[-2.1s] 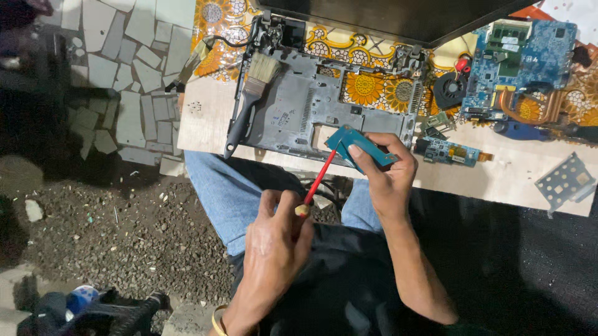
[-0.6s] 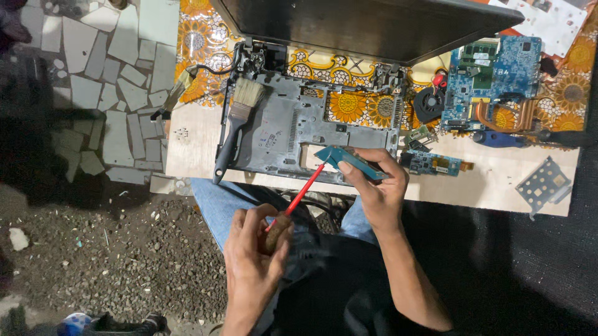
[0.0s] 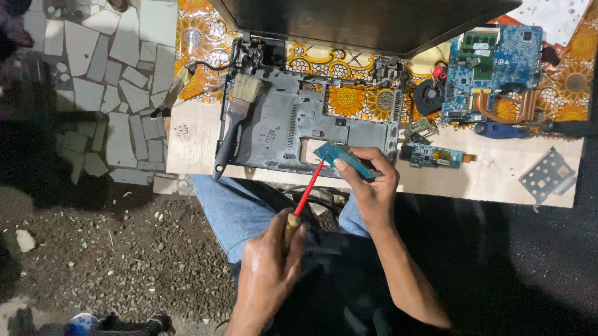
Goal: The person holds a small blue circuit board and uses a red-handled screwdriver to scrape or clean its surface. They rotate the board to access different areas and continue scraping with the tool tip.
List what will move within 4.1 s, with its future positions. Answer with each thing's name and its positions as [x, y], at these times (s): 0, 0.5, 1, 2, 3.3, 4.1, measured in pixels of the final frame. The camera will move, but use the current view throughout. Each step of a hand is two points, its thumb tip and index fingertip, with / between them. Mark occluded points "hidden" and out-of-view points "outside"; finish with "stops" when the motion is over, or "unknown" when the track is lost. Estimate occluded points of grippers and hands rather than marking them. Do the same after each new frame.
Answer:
small teal circuit board: [344, 160] [347, 162] [345, 159] [347, 164] [357, 166] [354, 167]
red screwdriver: [298, 211] [294, 206] [296, 206] [296, 212] [300, 226] [302, 200]
left hand: [304, 232]/[297, 213] [288, 218]/[295, 206] [291, 221]/[295, 219] [294, 237]/[295, 221] [294, 250]/[307, 211] [287, 237]/[293, 206]

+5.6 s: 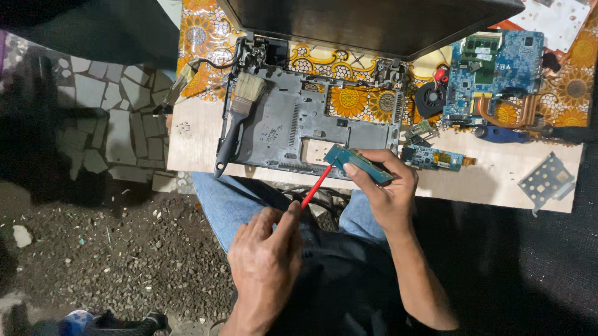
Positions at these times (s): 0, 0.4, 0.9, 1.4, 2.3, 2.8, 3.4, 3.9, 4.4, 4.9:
small teal circuit board: [358, 164] [365, 156] [335, 166] [331, 169] [331, 155] [336, 159] [336, 163] [341, 162] [346, 160] [347, 164]
red screwdriver: [306, 201] [268, 179] [268, 132] [273, 130] [261, 144] [277, 167] [276, 168] [276, 166] [277, 177] [274, 182]
left hand: [294, 228]/[298, 204] [279, 199]/[269, 180] [268, 150]/[260, 151] [270, 148]/[262, 143] [283, 158]/[277, 148] [306, 179]/[300, 170] [301, 179]/[296, 169] [304, 179]/[298, 175] [306, 194]/[300, 186] [303, 194]/[296, 188]
right hand: [350, 166]/[355, 160] [367, 152]/[373, 145] [347, 164]/[352, 165] [347, 163]/[345, 165] [358, 152]/[352, 143] [343, 159]/[355, 153] [333, 174]/[348, 158] [338, 175]/[351, 153] [346, 173]/[359, 156] [345, 175]/[361, 161]

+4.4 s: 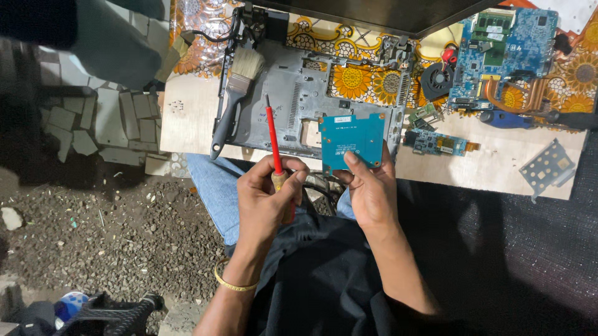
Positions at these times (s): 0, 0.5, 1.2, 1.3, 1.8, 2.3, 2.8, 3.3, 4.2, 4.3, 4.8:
small teal circuit board: [352, 142] [354, 146] [354, 146] [355, 145] [331, 111] [330, 104] stops
red screwdriver: [277, 160] [274, 165] [280, 160] [278, 158] [265, 143] [272, 151] [277, 154] [290, 155] [306, 194] stops
left hand: [307, 178]/[300, 169] [304, 178]/[297, 171] [307, 175]/[306, 167] [305, 172]/[303, 162] [295, 159]/[288, 152] [300, 161]/[289, 143] [304, 165]/[292, 145] [309, 169]/[296, 144] [306, 220]/[314, 180] [300, 221]/[310, 180] [300, 220]/[310, 180]
right hand: [349, 157]/[362, 139] [347, 159]/[365, 144] [340, 159]/[359, 145] [341, 157]/[360, 145] [341, 117]/[347, 120] [354, 124]/[358, 113] [316, 168]/[314, 159] [313, 167]/[315, 162] [356, 150]/[350, 147] stops

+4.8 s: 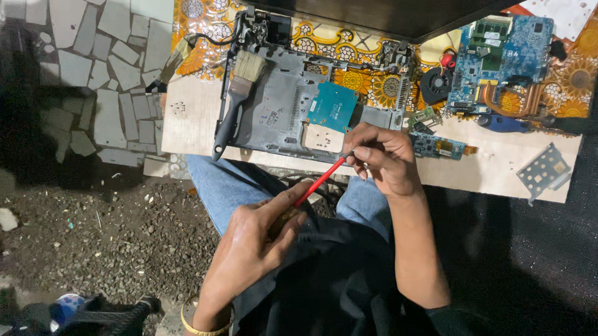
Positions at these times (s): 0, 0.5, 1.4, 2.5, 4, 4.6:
small teal circuit board: [333, 106] [333, 106] [333, 106] [335, 110] [386, 119] [382, 123]
red screwdriver: [306, 194] [309, 186] [304, 190] [280, 181] [307, 182] [307, 182]
left hand: [303, 220]/[312, 181] [289, 218]/[302, 179] [304, 212]/[305, 176] [276, 209]/[267, 193] [297, 207]/[297, 193] [296, 207]/[296, 193]
right hand: [359, 151]/[352, 151] [354, 150]/[345, 153] [352, 142]/[345, 144] [346, 106]/[347, 90] [369, 141]/[389, 118] [363, 143]/[386, 115]

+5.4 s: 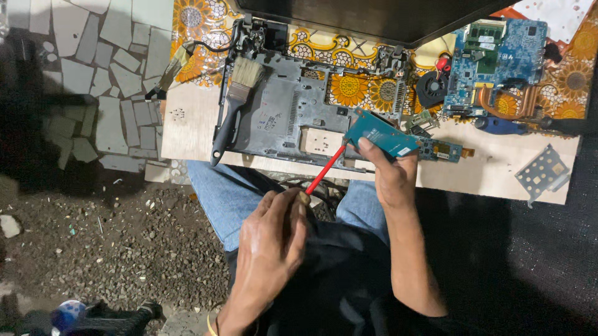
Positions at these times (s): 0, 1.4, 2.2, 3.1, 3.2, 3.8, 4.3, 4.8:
small teal circuit board: [380, 135] [373, 139] [362, 139] [356, 139] stops
red screwdriver: [311, 189] [308, 190] [298, 189] [299, 193] [298, 197] [290, 195] stops
left hand: [303, 212]/[303, 197] [302, 219]/[300, 203] [294, 203]/[291, 207] [296, 204]/[298, 217] [303, 211]/[292, 216] [286, 213]/[289, 210] [280, 207]/[294, 215] [294, 214]/[290, 196]
right hand: [363, 142]/[369, 128] [356, 143]/[352, 126] [346, 142]/[342, 129] [339, 145]/[337, 127] [338, 146]/[336, 131] [337, 147]/[337, 128] [335, 144]/[338, 126] [335, 140]/[337, 123]

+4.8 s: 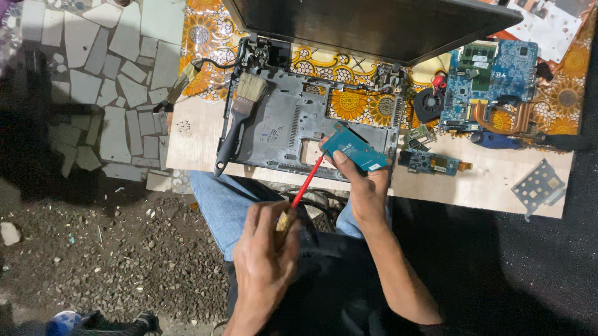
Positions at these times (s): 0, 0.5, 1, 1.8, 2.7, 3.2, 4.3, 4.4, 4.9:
small teal circuit board: [353, 150] [349, 152] [364, 148] [354, 162] [376, 156] [375, 156] [382, 179] [381, 179] [364, 161]
red screwdriver: [294, 203] [296, 199] [259, 190] [180, 164] [190, 173] [185, 167] [187, 127] [185, 125] [199, 125]
paintbrush with dark handle: [239, 118] [239, 118] [239, 118] [241, 122] [203, 135] [208, 127] stops
left hand: [295, 225]/[291, 207] [291, 217]/[289, 205] [273, 209]/[260, 198] [216, 169]/[209, 159] [219, 187]/[209, 173] [211, 176]/[202, 167] [205, 158]/[186, 146] [208, 155]/[188, 142] [211, 160]/[199, 143]
right hand: [335, 154]/[337, 137] [332, 157]/[332, 146] [350, 154]/[360, 140] [348, 159]/[348, 158] [382, 166]/[381, 154] [378, 171]/[381, 160] [384, 180]/[384, 178] [385, 184]/[385, 176] [369, 189]/[372, 152]

